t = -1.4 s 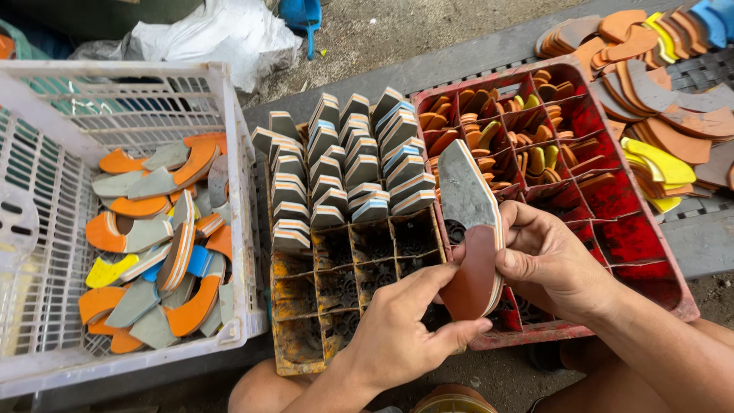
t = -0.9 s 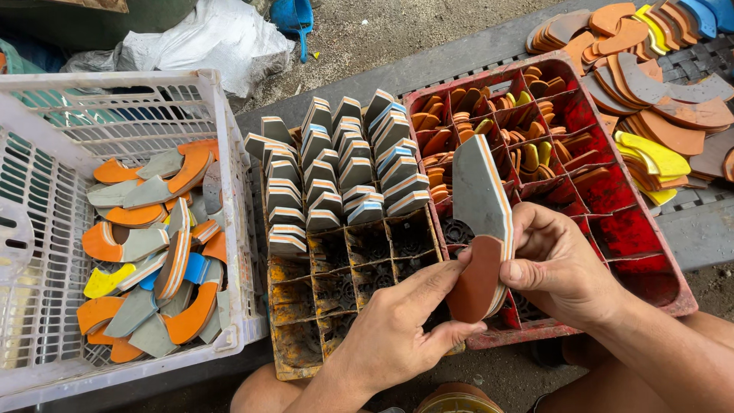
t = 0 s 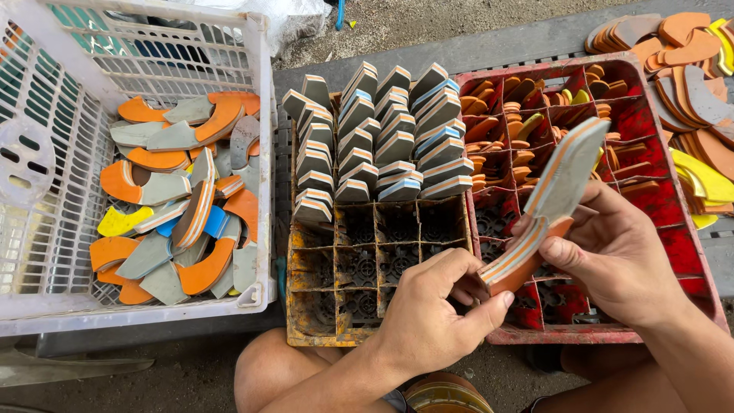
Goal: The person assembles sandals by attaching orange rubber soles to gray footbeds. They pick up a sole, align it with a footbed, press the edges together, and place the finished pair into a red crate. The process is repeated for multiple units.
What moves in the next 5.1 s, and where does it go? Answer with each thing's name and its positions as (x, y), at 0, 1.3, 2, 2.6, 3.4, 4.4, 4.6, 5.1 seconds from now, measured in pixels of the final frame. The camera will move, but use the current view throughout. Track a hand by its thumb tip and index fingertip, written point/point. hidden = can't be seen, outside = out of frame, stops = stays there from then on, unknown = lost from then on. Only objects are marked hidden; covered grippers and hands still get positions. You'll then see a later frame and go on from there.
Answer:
gray layered piece with orange-brown curved cover: (548, 210) (499, 254) (505, 245) (496, 243) (499, 243) (528, 240) (530, 242) (540, 217)
left hand: (503, 299)/(487, 287) (510, 309)/(491, 261) (495, 285)/(484, 259) (491, 282)/(479, 257) (501, 302)/(499, 265) (525, 344)/(504, 289) (527, 346)/(507, 282) (522, 303)/(488, 247)
right hand: (549, 243)/(545, 199) (506, 279)/(489, 231) (506, 264)/(489, 222) (496, 268)/(481, 229) (525, 276)/(520, 247) (542, 257)/(560, 252) (545, 261)/(568, 260) (531, 251)/(547, 242)

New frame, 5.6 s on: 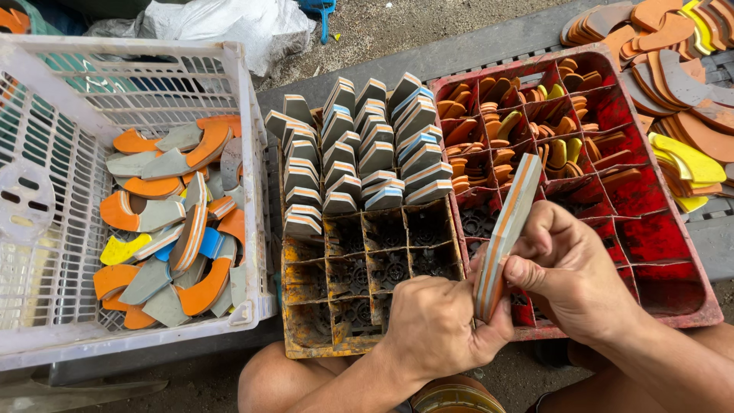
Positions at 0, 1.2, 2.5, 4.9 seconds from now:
gray layered piece with orange-brown curved cover: (506, 236) (509, 277) (82, 214) (103, 238)
left hand: (508, 300)/(475, 309) (479, 244)/(541, 300) (127, 218)/(112, 218) (313, 223)/(274, 222)
right hand: (511, 258)/(542, 245) (549, 247)/(500, 257) unknown

